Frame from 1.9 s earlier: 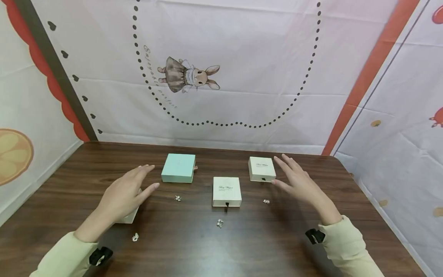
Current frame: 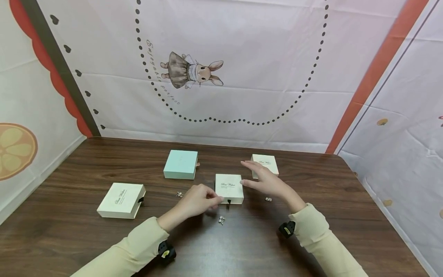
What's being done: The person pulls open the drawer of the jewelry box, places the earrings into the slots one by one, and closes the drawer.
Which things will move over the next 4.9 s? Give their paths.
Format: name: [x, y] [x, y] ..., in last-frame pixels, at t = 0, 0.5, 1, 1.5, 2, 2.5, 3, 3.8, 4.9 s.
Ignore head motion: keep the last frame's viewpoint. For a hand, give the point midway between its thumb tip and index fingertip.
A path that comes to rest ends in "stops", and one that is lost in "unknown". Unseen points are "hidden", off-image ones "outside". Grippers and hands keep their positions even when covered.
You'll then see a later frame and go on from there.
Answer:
small white earring: [222, 219] [222, 219] [222, 219] [222, 219] [222, 219] [222, 219] [222, 219] [222, 219] [223, 234]
left hand: [218, 203] [224, 207] [225, 208] [225, 206] [223, 208] [223, 210] [224, 215] [224, 225] [216, 242]
right hand: [238, 172] [235, 178] [234, 182] [234, 185] stops

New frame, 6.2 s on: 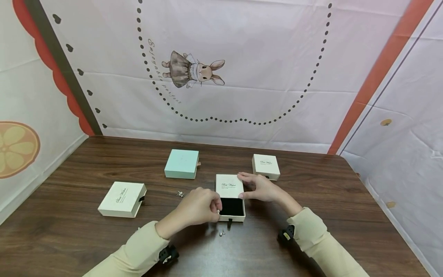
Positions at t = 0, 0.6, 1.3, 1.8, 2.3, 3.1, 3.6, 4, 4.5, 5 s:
left hand: [214, 215] [220, 210] [223, 211] [224, 210] [224, 211] [225, 211] [223, 213] [221, 232] [222, 239] [221, 239]

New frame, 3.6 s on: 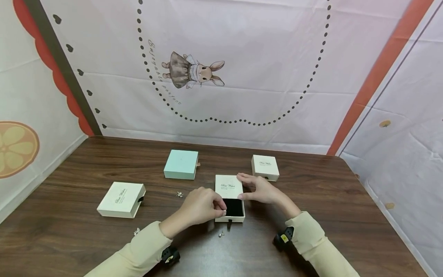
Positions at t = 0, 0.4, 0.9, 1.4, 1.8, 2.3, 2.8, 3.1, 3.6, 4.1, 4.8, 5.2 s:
small white earring: [221, 234] [221, 234] [222, 234] [224, 233] [226, 233] [223, 230] [227, 223] [229, 219] [230, 212] [231, 208] [234, 210] [234, 210]
left hand: [222, 214] [220, 233] [222, 239] [220, 239] [222, 237] [220, 234] [226, 227] [227, 222] [230, 216] [230, 212] [234, 213] [234, 213]

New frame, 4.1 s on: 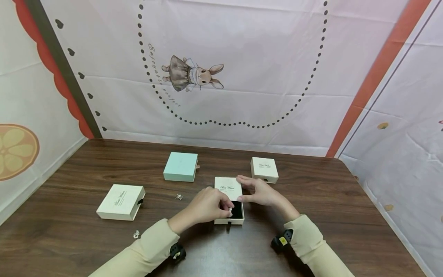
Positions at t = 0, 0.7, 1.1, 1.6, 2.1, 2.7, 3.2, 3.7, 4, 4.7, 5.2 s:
left hand: [229, 214] [233, 215] [233, 215] [232, 214] [233, 215] [223, 215] [217, 216] [215, 216] [215, 214] [216, 211] [215, 207]

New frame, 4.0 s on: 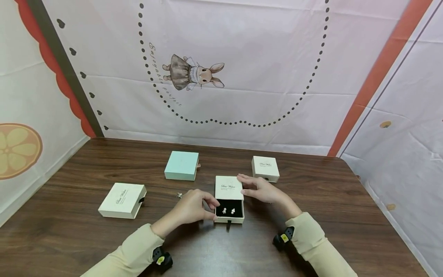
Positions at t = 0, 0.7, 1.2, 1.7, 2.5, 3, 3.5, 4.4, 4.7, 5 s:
cream jewelry box with sliding drawer: [229, 199] [230, 198] [229, 197] [228, 194] [228, 191] stops
left hand: [215, 213] [217, 210] [216, 206] [215, 202] [216, 198] [214, 197] [216, 197] [252, 190] [257, 188] [263, 187]

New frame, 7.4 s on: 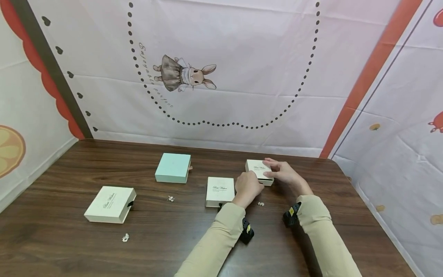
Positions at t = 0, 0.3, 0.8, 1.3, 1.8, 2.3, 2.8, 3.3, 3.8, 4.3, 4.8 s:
tiny pale stud earring: [260, 203] [260, 203] [260, 203] [260, 203] [260, 203] hidden hidden hidden [261, 193] [261, 190] [262, 186]
left hand: [258, 187] [258, 189] [258, 194] [258, 197] [257, 199] [258, 205] [256, 201] [259, 199] [259, 197] [260, 193] [260, 184]

